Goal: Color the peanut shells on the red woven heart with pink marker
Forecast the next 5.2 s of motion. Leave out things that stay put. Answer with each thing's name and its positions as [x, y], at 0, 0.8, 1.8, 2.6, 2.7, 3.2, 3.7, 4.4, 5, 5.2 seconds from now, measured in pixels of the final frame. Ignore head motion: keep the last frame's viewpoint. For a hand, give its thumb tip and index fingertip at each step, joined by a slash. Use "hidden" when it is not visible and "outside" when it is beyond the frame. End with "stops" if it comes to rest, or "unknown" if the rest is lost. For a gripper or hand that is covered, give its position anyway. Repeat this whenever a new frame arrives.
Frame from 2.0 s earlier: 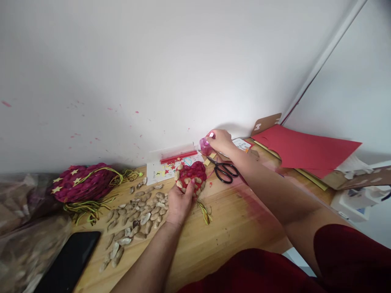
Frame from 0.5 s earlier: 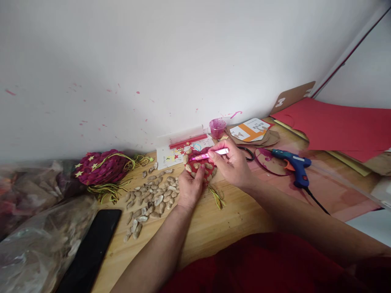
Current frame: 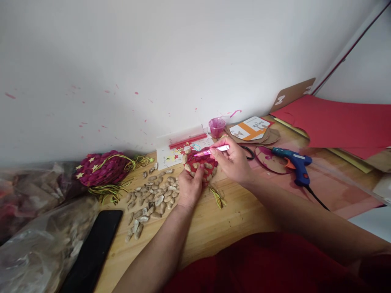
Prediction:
red ornament with peanut shells: [200, 164] [201, 164] [203, 163] [204, 163] [204, 163] [203, 162] [202, 164] [204, 170] stops
pink and white marker: [211, 151] [214, 150] [213, 149] [215, 148] [218, 146] [218, 146] [216, 149] [212, 153] [210, 155] [207, 157]
right hand: [210, 149]/[213, 150] [211, 146]/[216, 147] [209, 148]/[209, 149] [212, 147]/[213, 147] [215, 144]/[216, 145] [213, 143]/[216, 144] [211, 147]/[213, 147] [209, 153]/[209, 153] [207, 155]/[208, 156] [204, 159]/[205, 159]

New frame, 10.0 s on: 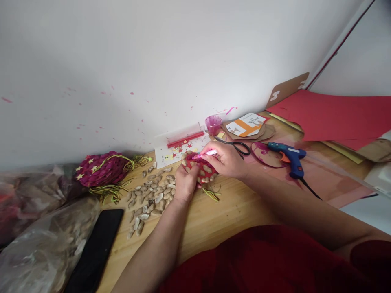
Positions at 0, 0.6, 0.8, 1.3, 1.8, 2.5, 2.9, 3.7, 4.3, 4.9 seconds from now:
red ornament with peanut shells: [201, 168] [202, 168] [201, 168] [201, 168] [202, 168] [202, 168] [203, 166] [198, 160] [200, 159] [200, 156]
pink and white marker: [205, 155] [209, 149] [208, 149] [209, 149] [210, 149] [210, 147] [211, 146] [218, 112] [212, 118] [216, 112]
left hand: [201, 165]/[198, 167] [200, 164]/[198, 166] [201, 164]/[198, 166] [201, 164]/[198, 166] [202, 164]/[199, 165] [201, 164]/[199, 165] [203, 164]/[200, 166] [200, 158]/[199, 161] [200, 159]/[200, 158] [201, 159]/[202, 159]
right hand: [203, 155]/[203, 157] [207, 148]/[207, 149] [206, 149]/[207, 150] [207, 148]/[208, 149] [207, 147]/[208, 148] [208, 146]/[208, 148] [209, 144]/[210, 146] [215, 113]/[217, 114] [210, 121]/[212, 120] [213, 105]/[217, 109]

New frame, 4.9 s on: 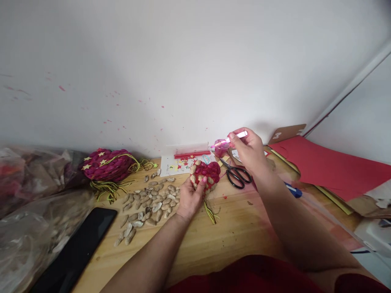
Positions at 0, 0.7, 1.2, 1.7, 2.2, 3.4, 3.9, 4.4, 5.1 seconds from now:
pink and white marker: [230, 139] [220, 162] [220, 164] [222, 161] [220, 165] [223, 159] stops
right hand: [229, 133]/[231, 137] [220, 161]/[219, 162] [218, 163]/[217, 165] [222, 160]/[222, 161] [219, 165]/[219, 167] [224, 154]/[224, 155] [226, 150]/[227, 153] [225, 152]/[227, 154] [225, 154]/[225, 155]

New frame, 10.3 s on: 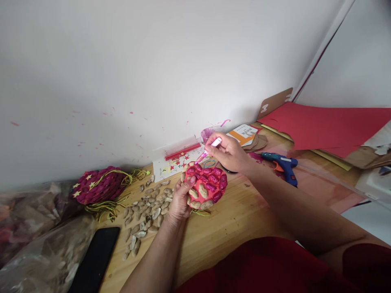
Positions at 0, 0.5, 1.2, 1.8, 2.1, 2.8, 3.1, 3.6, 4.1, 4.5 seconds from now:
pink and white marker: [208, 151] [210, 147] [210, 147] [210, 148] [210, 147] [209, 148] [206, 151] [202, 156] stops
right hand: [204, 146]/[208, 149] [207, 141]/[211, 143] [208, 140]/[212, 142] [208, 139]/[212, 142] [207, 140]/[211, 143] [205, 142]/[209, 143] [202, 146]/[206, 147] [199, 154]/[203, 155] [201, 153]/[204, 154] [201, 156]/[202, 157]

